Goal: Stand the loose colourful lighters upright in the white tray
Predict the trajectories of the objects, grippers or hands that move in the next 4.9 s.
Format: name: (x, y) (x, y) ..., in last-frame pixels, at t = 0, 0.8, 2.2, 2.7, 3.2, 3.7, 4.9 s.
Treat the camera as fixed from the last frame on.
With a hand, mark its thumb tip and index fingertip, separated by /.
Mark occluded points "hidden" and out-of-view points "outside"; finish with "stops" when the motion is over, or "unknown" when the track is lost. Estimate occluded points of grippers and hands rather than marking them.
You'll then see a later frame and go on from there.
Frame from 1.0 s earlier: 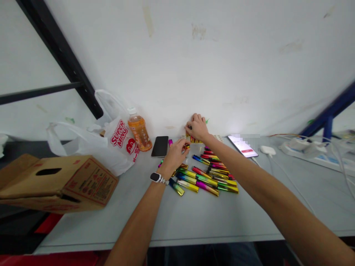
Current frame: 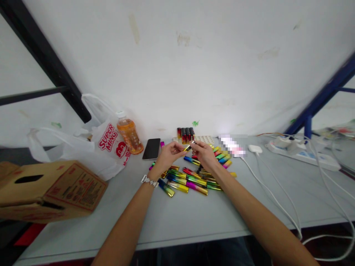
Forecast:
dark gold lighter: (189, 147) (197, 154) (197, 154) (183, 142) (178, 136) stops
pink and gold lighter: hidden (178, 150) (178, 150) (177, 149) (177, 156) (177, 151) (195, 151)
left hand: (189, 153)/(183, 150) (181, 151)/(179, 156) (178, 154)/(179, 152) (177, 156)/(180, 150) (174, 157)/(179, 154) (175, 155)/(181, 149) (182, 148)/(180, 157)
right hand: (190, 145)/(190, 146) (196, 145)/(196, 157) (197, 141)/(189, 150) (182, 140)/(182, 137) (178, 132)/(177, 131) (177, 132)/(178, 131) (192, 143)/(193, 153)

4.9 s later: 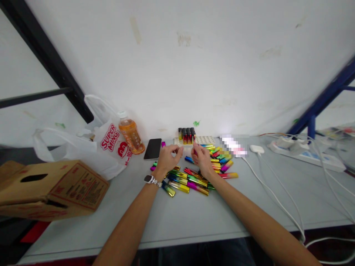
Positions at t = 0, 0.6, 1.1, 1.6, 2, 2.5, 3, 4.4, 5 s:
pink and gold lighter: (196, 151) (197, 151) (198, 151) (189, 143) (184, 137) stops
purple and gold lighter: hidden hidden (179, 161) (180, 161) (180, 158) (176, 150) (175, 149) (197, 151) (196, 152)
left hand: (182, 148)/(181, 157) (183, 160)/(181, 161) (182, 164)/(183, 163) (178, 163)/(181, 160) (176, 162)/(180, 159) (177, 154)/(180, 144) (178, 147)/(175, 145) (183, 146)/(182, 155) (184, 151)/(182, 157)

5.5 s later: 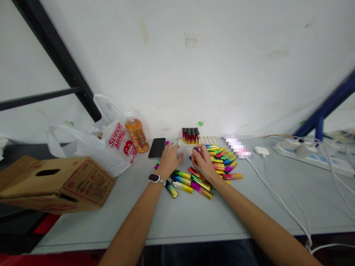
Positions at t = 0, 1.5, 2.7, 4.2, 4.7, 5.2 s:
purple and gold lighter: (167, 144) (179, 151) (180, 149) (205, 151) (203, 151) (198, 148)
left hand: (181, 153)/(179, 148) (176, 155)/(177, 155) (181, 147)/(180, 150) (191, 149)/(189, 157) (191, 153)/(193, 155) (187, 159)/(195, 160)

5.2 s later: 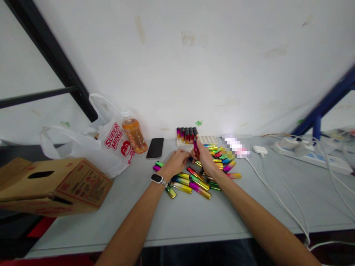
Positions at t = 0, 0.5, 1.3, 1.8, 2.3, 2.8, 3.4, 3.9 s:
purple and gold lighter: (196, 148) (180, 137) (176, 137) (176, 137) (179, 137) (183, 136) stops
blue and gold lighter: (189, 160) (186, 160) (183, 157) (186, 154) (190, 150) (196, 153) stops
left hand: (185, 159)/(193, 160) (181, 162)/(183, 160) (177, 163)/(177, 159) (180, 155)/(179, 152) (188, 146)/(186, 142) (186, 151)/(185, 154) (187, 155)/(186, 158) (183, 160)/(183, 161)
right hand: (198, 139)/(190, 146) (179, 136)/(181, 133) (174, 132)/(175, 132) (175, 136)/(176, 127) (191, 138)/(185, 155) (195, 143)/(195, 157) (198, 140)/(193, 157) (196, 141)/(191, 154)

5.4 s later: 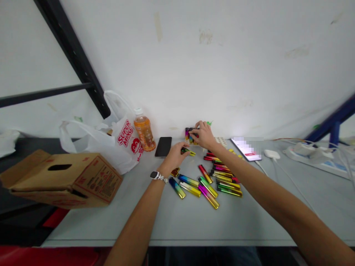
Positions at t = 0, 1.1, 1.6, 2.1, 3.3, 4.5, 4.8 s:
green and gold lighter: (188, 151) (209, 153) (210, 152) (209, 153) (194, 137) stops
left hand: (189, 153)/(190, 148) (199, 149)/(197, 152) (198, 150)/(196, 154) (193, 154)/(191, 156) (181, 152)/(184, 152) (186, 160)/(189, 158) (191, 157)/(192, 154)
right hand: (191, 134)/(190, 134) (210, 145)/(209, 156) (213, 140)/(206, 156) (210, 145)/(207, 157) (191, 133)/(192, 131) (193, 143)/(191, 139) (194, 156)/(195, 152)

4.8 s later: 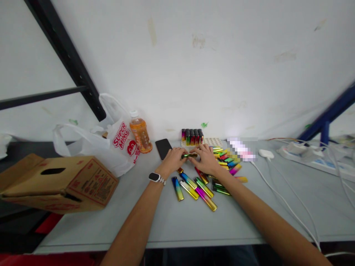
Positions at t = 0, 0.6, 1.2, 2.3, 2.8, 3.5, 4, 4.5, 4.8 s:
green and gold lighter: (190, 155) (203, 154) (204, 153) (196, 153) (182, 138) stops
magenta and gold lighter: hidden hidden hidden (185, 164) (185, 160) (183, 151) (183, 149) (193, 148) (196, 152)
left hand: (186, 158)/(187, 155) (200, 152)/(199, 147) (194, 150)/(195, 156) (180, 166)/(188, 166) (185, 162)/(185, 162) (184, 156)/(187, 148) (185, 148)/(182, 143) (184, 143)/(187, 150) (185, 147)/(186, 153)
right hand: (189, 158)/(190, 154) (203, 141)/(200, 158) (204, 142)/(202, 157) (193, 147)/(192, 148) (182, 135)/(180, 133) (182, 134)/(182, 134) (188, 137)/(187, 135) (195, 147)/(198, 150) (195, 148)/(197, 150)

